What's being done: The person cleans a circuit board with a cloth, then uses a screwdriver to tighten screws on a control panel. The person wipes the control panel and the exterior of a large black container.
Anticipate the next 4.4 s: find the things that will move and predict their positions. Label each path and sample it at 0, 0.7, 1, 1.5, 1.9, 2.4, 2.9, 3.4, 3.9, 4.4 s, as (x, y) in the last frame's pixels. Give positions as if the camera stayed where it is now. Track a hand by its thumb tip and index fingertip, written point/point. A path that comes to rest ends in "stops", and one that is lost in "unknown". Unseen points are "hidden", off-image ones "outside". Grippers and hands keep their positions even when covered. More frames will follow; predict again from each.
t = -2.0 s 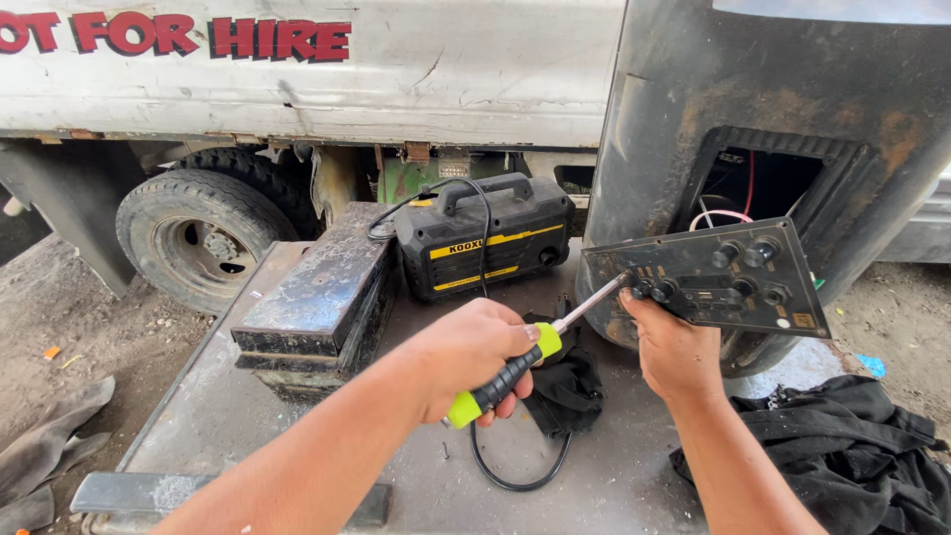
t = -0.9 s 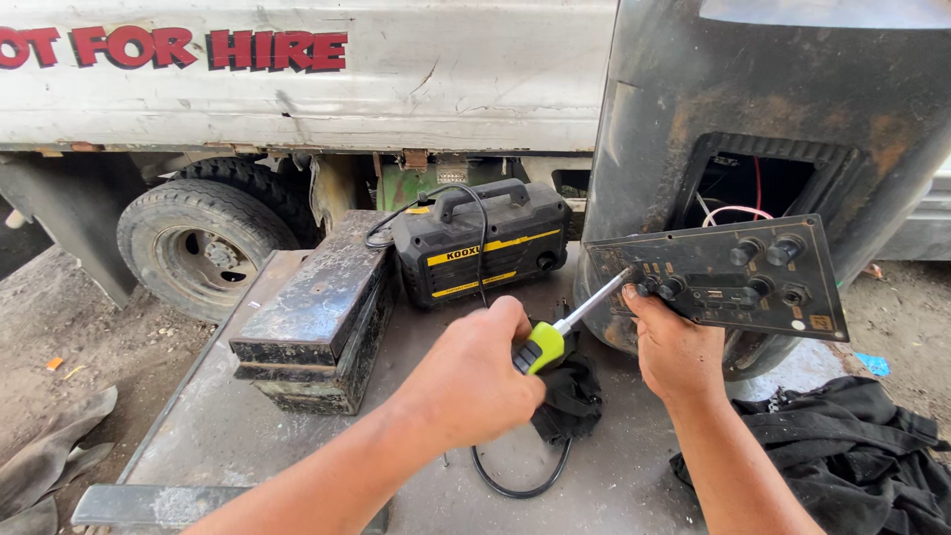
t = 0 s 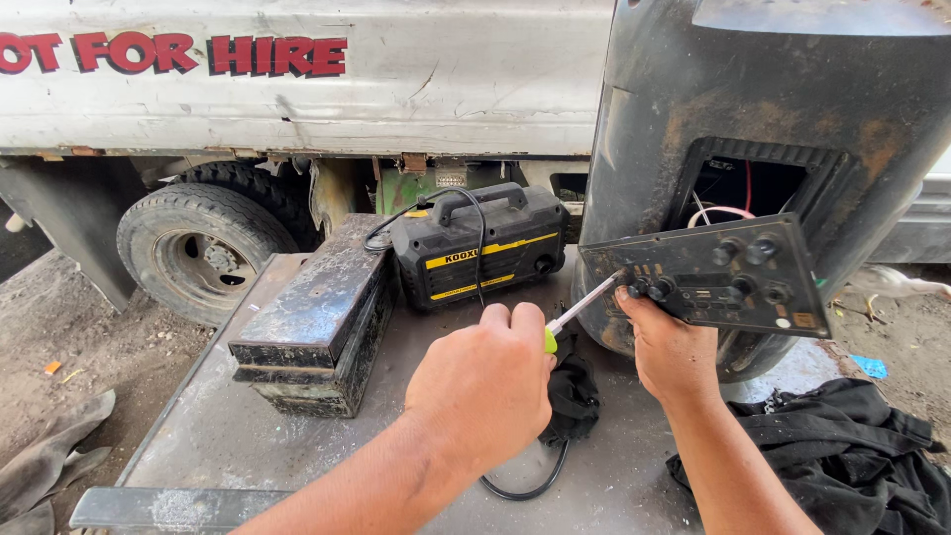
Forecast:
green and black screwdriver: (550, 337) (535, 345) (536, 361) (542, 325) (525, 356) (541, 318) (540, 336) (540, 349) (525, 352) (500, 315)
left hand: (549, 361)/(523, 343) (521, 371)/(513, 346) (544, 347)/(552, 364) (543, 356)/(515, 335) (559, 336)/(536, 348) (544, 336)/(518, 334) (556, 362)/(523, 322) (550, 336)/(536, 367) (556, 328)/(550, 351) (520, 304)/(518, 309)

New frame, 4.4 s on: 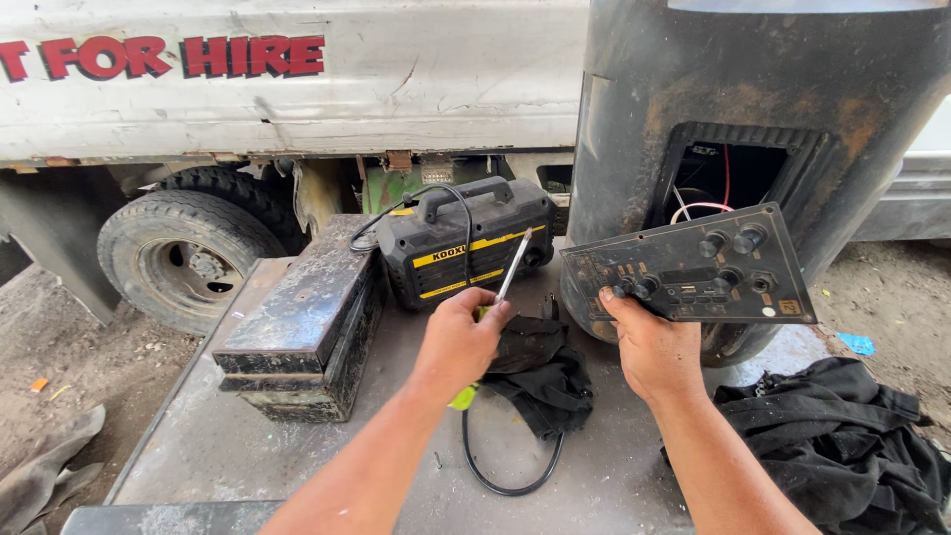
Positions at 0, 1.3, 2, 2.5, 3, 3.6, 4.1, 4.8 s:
green and black screwdriver: (490, 315) (534, 338) (545, 400) (545, 400) (542, 375) (539, 352) (483, 298) (527, 275)
black control panel with knobs: (692, 267) (667, 279) (682, 273) (692, 272) (693, 275) (674, 277) stops
left hand: (510, 303)/(508, 308) (542, 344)/(530, 329) (585, 298)/(591, 282) (592, 307)/(597, 294) (597, 304)/(590, 300) (543, 385)/(526, 359) (475, 320)/(463, 301) (477, 287)/(473, 260)
right hand: (607, 293)/(613, 294) (592, 306)/(607, 280) (600, 314)/(607, 291) (606, 321)/(610, 298) (607, 324)/(613, 308) (601, 318)/(608, 298) (608, 321)/(619, 287) (611, 325)/(614, 292)

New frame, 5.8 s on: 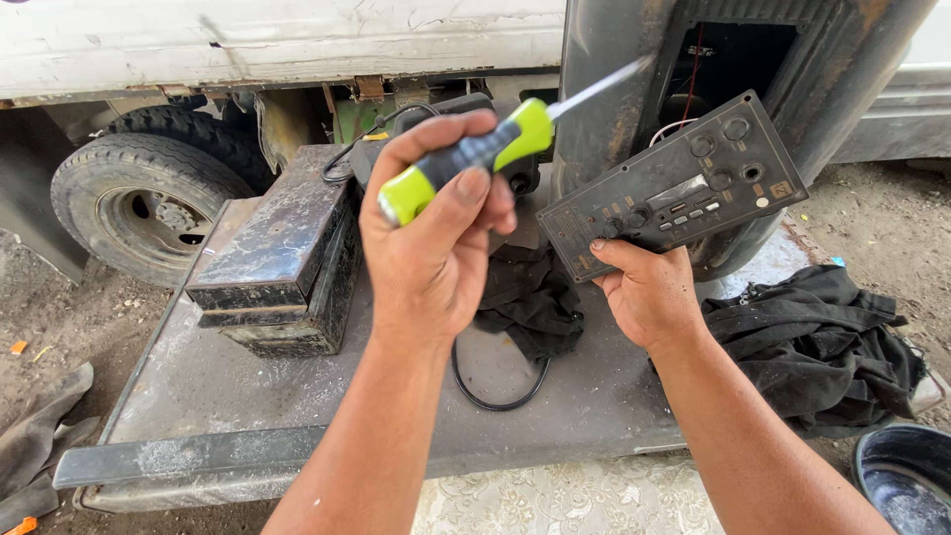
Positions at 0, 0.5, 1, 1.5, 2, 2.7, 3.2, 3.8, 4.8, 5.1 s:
green and black screwdriver: (513, 138) (459, 237) (481, 264) (490, 264) (498, 260) (514, 232) (511, 234) (524, 243) (521, 256) (516, 258)
black control panel with knobs: (673, 189) (670, 191) (668, 190) (668, 191) (666, 189) (670, 197) (680, 194) (681, 192) (688, 195) (694, 190)
left hand: (474, 176)/(457, 138) (427, 256)/(414, 224) (458, 289)/(444, 259) (469, 292)/(454, 262) (485, 287)/(431, 255) (493, 239)/(442, 200) (469, 233)/(436, 249) (467, 228)/(500, 263) (515, 300)/(500, 265) (487, 270)/(507, 278)
right hand: (600, 242)/(602, 208) (594, 240)/(601, 207) (593, 238)/(598, 211) (592, 238)/(597, 215) (594, 238)/(600, 214) (604, 241)/(612, 216) (610, 239)/(624, 205) (610, 237)/(622, 206) (615, 237)/(630, 206) (617, 235)/(630, 207)

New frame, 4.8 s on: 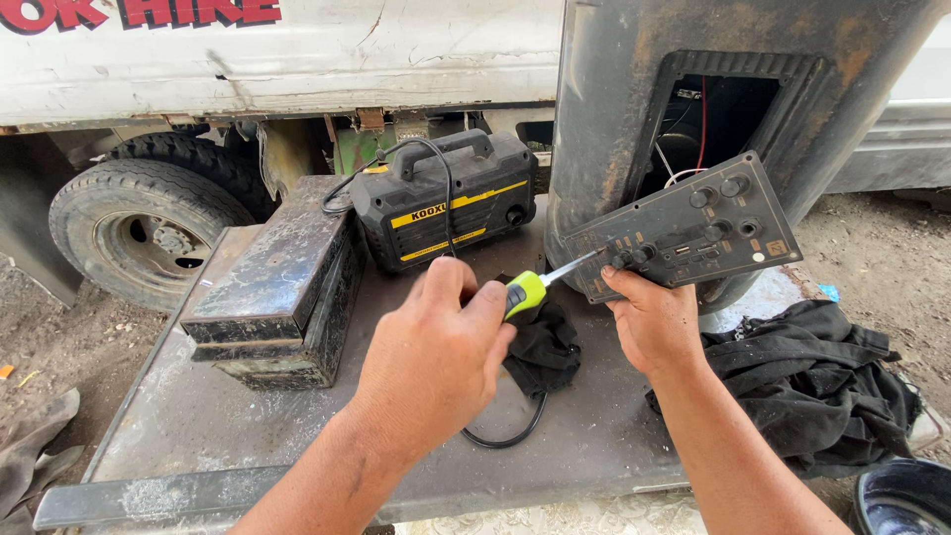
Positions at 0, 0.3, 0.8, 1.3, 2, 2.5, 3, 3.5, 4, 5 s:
green and black screwdriver: (517, 296) (511, 296) (513, 305) (519, 303) (538, 297) (520, 309) (522, 304) (539, 289) (524, 299) (539, 304)
black control panel with knobs: (681, 230) (686, 225) (688, 224) (687, 224) (684, 228) (689, 227) (698, 219) (700, 219) (695, 210) (705, 220)
left hand: (511, 335)/(497, 300) (483, 305)/(503, 312) (493, 344)/(481, 343) (497, 346)/(508, 309) (516, 330)/(518, 307) (504, 323)/(516, 319) (511, 337)/(518, 320) (503, 334)/(530, 279) (508, 340)/(536, 305) (519, 337)/(552, 283)
right hand: (610, 269)/(624, 239) (612, 268)/(625, 240) (616, 263)/(629, 233) (619, 266)/(629, 239) (621, 273)/(630, 244) (619, 272)/(629, 248) (623, 262)/(637, 238) (625, 266)/(638, 238) (618, 257)/(630, 233) (629, 264)/(639, 238)

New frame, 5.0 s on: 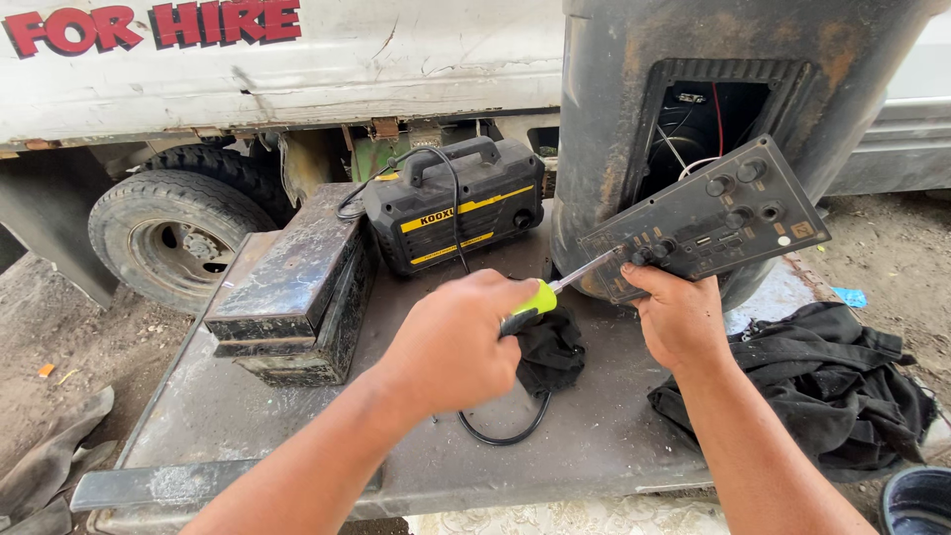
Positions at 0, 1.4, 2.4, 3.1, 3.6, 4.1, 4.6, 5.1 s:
green and black screwdriver: (532, 303) (551, 294) (536, 291) (535, 305) (550, 303) (529, 312) (515, 273) (532, 299)
black control panel with knobs: (703, 220) (706, 215) (714, 216) (699, 223) (714, 217) (719, 207) (702, 191) (693, 183)
left hand: (513, 335)/(545, 283) (522, 348)/(537, 290) (499, 314)/(532, 276) (515, 314)/(525, 326) (546, 326)/(548, 323) (517, 345)/(536, 318) (522, 290)/(506, 264) (545, 305)/(530, 277)
right hand: (628, 265)/(638, 239) (627, 262)/(640, 231) (635, 263)/(648, 238) (628, 266)/(635, 240) (638, 259)/(652, 237) (643, 257)/(652, 231) (660, 256)/(658, 224) (674, 242)/(671, 211)

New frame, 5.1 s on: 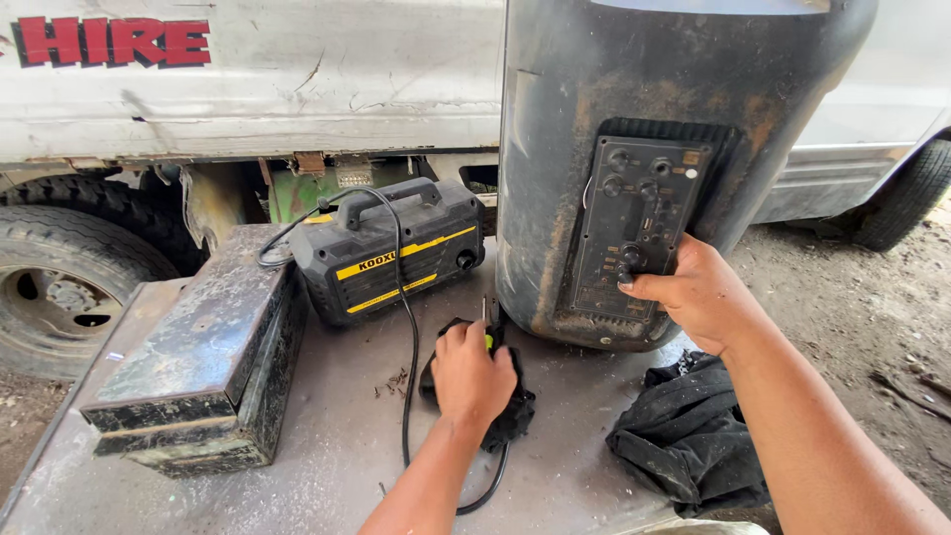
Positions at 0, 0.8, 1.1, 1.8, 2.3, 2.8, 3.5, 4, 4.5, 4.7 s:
green and black screwdriver: (487, 343) (491, 312) (487, 338) (470, 362) stops
small black cloth: (490, 398) (490, 398) (490, 398) (591, 346) (599, 331) (605, 317) (616, 314) (595, 313) (610, 330) (592, 315)
left hand: (501, 348)/(483, 320) (528, 344)/(518, 318) (516, 397)/(507, 373) (597, 347)/(589, 319) (597, 365)/(594, 336) (603, 361)/(617, 318) (609, 357)/(612, 324) (594, 356)/(584, 312) (612, 373)/(603, 320) (583, 344)/(569, 302)
right hand: (624, 283)/(618, 253) (614, 274)/(619, 248) (620, 271)/(643, 239) (634, 265)/(660, 256) (626, 270)/(652, 269) (629, 272)/(640, 260) (630, 274)/(632, 263) stops

